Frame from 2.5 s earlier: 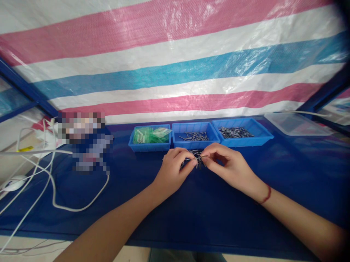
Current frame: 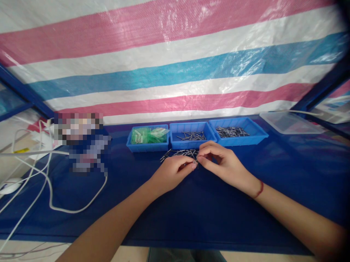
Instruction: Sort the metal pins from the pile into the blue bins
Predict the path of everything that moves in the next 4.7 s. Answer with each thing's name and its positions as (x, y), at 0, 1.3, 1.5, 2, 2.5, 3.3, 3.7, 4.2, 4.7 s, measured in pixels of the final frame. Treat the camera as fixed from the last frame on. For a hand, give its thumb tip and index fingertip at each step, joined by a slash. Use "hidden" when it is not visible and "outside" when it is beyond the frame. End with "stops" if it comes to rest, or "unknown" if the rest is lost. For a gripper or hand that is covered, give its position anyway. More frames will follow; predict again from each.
metal pin: hidden hidden hidden (195, 157) (195, 159) (223, 125) hidden hidden hidden
left hand: (196, 166)/(195, 172) (177, 165)/(176, 166) (178, 163)/(178, 164) (194, 161)/(194, 160) (197, 164)/(197, 164) (176, 151)/(175, 155) (167, 161)/(167, 158) (171, 161)/(169, 162) (186, 166)/(184, 156)
right hand: (199, 159)/(199, 161) (240, 125)/(241, 122) (219, 138)/(217, 137) (198, 157)/(197, 158) (199, 158)/(200, 161) (229, 130)/(229, 134) (222, 135)/(220, 136) (204, 153)/(203, 156) (213, 153)/(215, 154)

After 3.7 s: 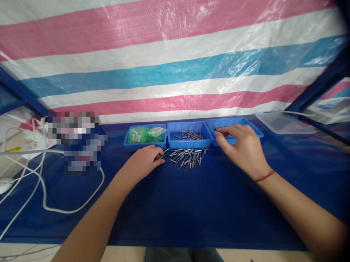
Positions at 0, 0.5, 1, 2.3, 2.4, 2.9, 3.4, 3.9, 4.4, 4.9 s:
metal pin: hidden hidden hidden (191, 160) (192, 159) (193, 161) (192, 155) (240, 118) hidden hidden
left hand: (164, 161)/(164, 157) (168, 160)/(166, 161) (183, 166)/(182, 155) (192, 165)/(195, 166) (193, 163)/(194, 163) (197, 166)/(194, 164) (189, 159)/(188, 159) (185, 160)/(188, 161) (192, 174)/(185, 169) (186, 166)/(183, 168)
right hand: (218, 135)/(217, 135) (201, 152)/(200, 156) (209, 153)/(211, 153) (195, 162)/(192, 164) (196, 159)/(195, 158) (195, 159)/(197, 162) (196, 157)/(196, 159) (248, 119)/(245, 124) (208, 146)/(206, 151) (194, 167)/(191, 167)

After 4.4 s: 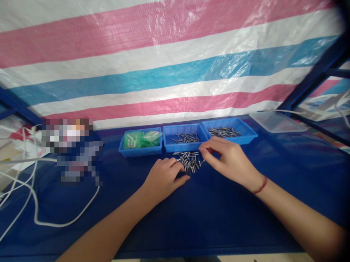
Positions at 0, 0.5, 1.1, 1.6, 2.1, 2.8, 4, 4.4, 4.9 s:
metal pin: hidden hidden (185, 169) (184, 168) (188, 162) (184, 159) (226, 124) hidden hidden
left hand: (189, 179)/(182, 174) (182, 171)/(180, 173) (185, 173)/(181, 173) (183, 171)/(180, 172) (188, 169)/(186, 163) (180, 157)/(181, 158) (190, 178)/(189, 170) (186, 172)/(185, 171) (182, 170)/(182, 171)
right hand: (204, 150)/(201, 155) (191, 171)/(187, 171) (190, 171)/(187, 172) (188, 169)/(187, 172) (193, 161)/(187, 158) (187, 163)/(183, 162) (233, 124)/(232, 126) (223, 130)/(228, 119) (187, 174)/(188, 177)

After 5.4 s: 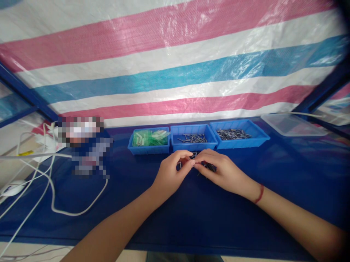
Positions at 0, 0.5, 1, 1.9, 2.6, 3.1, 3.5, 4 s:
metal pin: (194, 162) (194, 162) (197, 159) (237, 127) hidden hidden hidden hidden
metal pin: hidden hidden hidden (190, 166) (192, 171) (196, 163) (196, 162) (200, 158)
left hand: (192, 162)/(192, 157) (191, 161)/(192, 160) (193, 163)/(194, 162) (185, 164)/(187, 165) (192, 171)/(188, 171) (195, 164)/(193, 159) (194, 163)/(194, 162) (193, 162)/(193, 161)
right hand: (197, 166)/(194, 168) (197, 165)/(195, 167) (201, 161)/(202, 162) (242, 126)/(239, 128) (202, 163)/(202, 167) (197, 168)/(195, 170) (197, 168)/(194, 170) (202, 162)/(202, 162)

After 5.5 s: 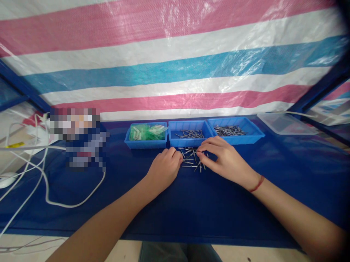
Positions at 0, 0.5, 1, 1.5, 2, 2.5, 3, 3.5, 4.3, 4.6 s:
metal pin: (184, 160) (192, 155) (194, 155) (195, 147) (240, 121) hidden hidden hidden hidden hidden
metal pin: hidden (192, 171) (192, 171) (192, 171) (192, 171) (191, 166) (192, 158) (191, 157) (222, 128) hidden
left hand: (183, 160)/(180, 162) (191, 159)/(191, 161) (192, 161)/(192, 162) (188, 157)/(188, 154) (187, 169)/(187, 165) (188, 165)/(185, 165) (191, 159)/(191, 156) (190, 156)/(191, 157) (182, 159)/(182, 154) (181, 161)/(182, 155)
right hand: (199, 155)/(197, 155) (196, 156)/(195, 157) (198, 158)/(196, 159) (203, 151)/(200, 152) (246, 120)/(244, 124) (201, 156)/(199, 156) (195, 164)/(190, 164) (194, 163)/(192, 165) (227, 127)/(227, 130) (239, 121)/(241, 118)

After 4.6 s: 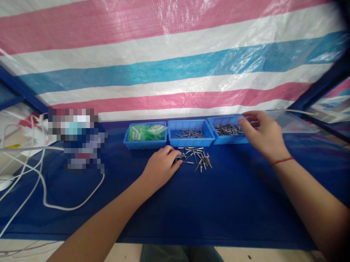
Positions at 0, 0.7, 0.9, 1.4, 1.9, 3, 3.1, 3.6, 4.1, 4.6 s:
metal pin: (188, 162) (188, 162) (189, 160) (193, 152) (194, 155) hidden hidden hidden hidden hidden
metal pin: hidden hidden hidden hidden hidden hidden hidden (179, 154) (191, 155) (189, 154)
left hand: (181, 162)/(182, 156) (182, 153)/(187, 148) (188, 155)/(194, 153) (189, 157)/(189, 155) (193, 160)/(192, 161) (178, 158)/(178, 155) (178, 157)/(178, 155) (176, 156)/(174, 158) (193, 161)/(190, 159) (188, 155)/(186, 156)
right hand: (240, 119)/(241, 117) (195, 164)/(189, 160) (194, 164)/(188, 161) (199, 155)/(197, 156) (199, 156)/(198, 156) (230, 127)/(227, 127) (218, 135)/(215, 136) (199, 153)/(197, 156) (195, 155)/(193, 157) (196, 155)/(194, 155)

